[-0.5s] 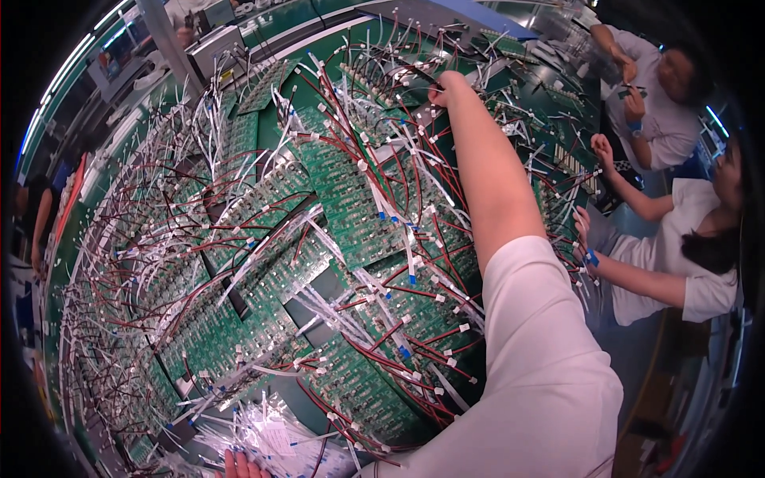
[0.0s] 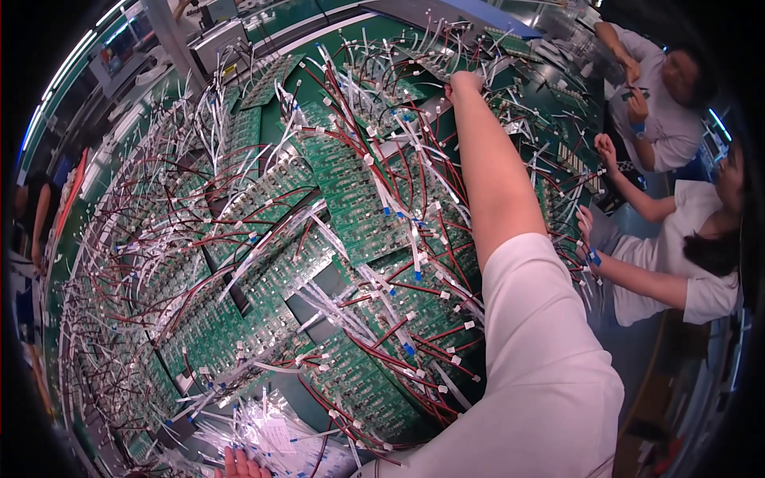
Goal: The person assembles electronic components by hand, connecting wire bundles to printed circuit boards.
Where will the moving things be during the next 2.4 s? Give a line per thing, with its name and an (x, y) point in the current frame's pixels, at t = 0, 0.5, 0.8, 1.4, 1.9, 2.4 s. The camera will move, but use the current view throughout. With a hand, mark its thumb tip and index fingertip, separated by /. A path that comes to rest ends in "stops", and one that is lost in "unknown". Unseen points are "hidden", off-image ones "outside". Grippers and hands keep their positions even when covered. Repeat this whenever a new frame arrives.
green circuit board with wires: (433, 62) (418, 65) (404, 76) (406, 77) (404, 90) (404, 90)
long green circuit board with red and white wires: (351, 191) (351, 191) (351, 191) (351, 191) (353, 174) (352, 168)
left hand: (215, 472)/(229, 449) (217, 471)/(230, 449) (216, 473)/(229, 452) (217, 477)/(228, 454) outside/(228, 462) outside
right hand: (456, 78)/(456, 74) (444, 71)/(448, 71) (408, 90)/(424, 89) (427, 76)/(436, 78) (390, 176)/(397, 181) (374, 156)/(385, 159)

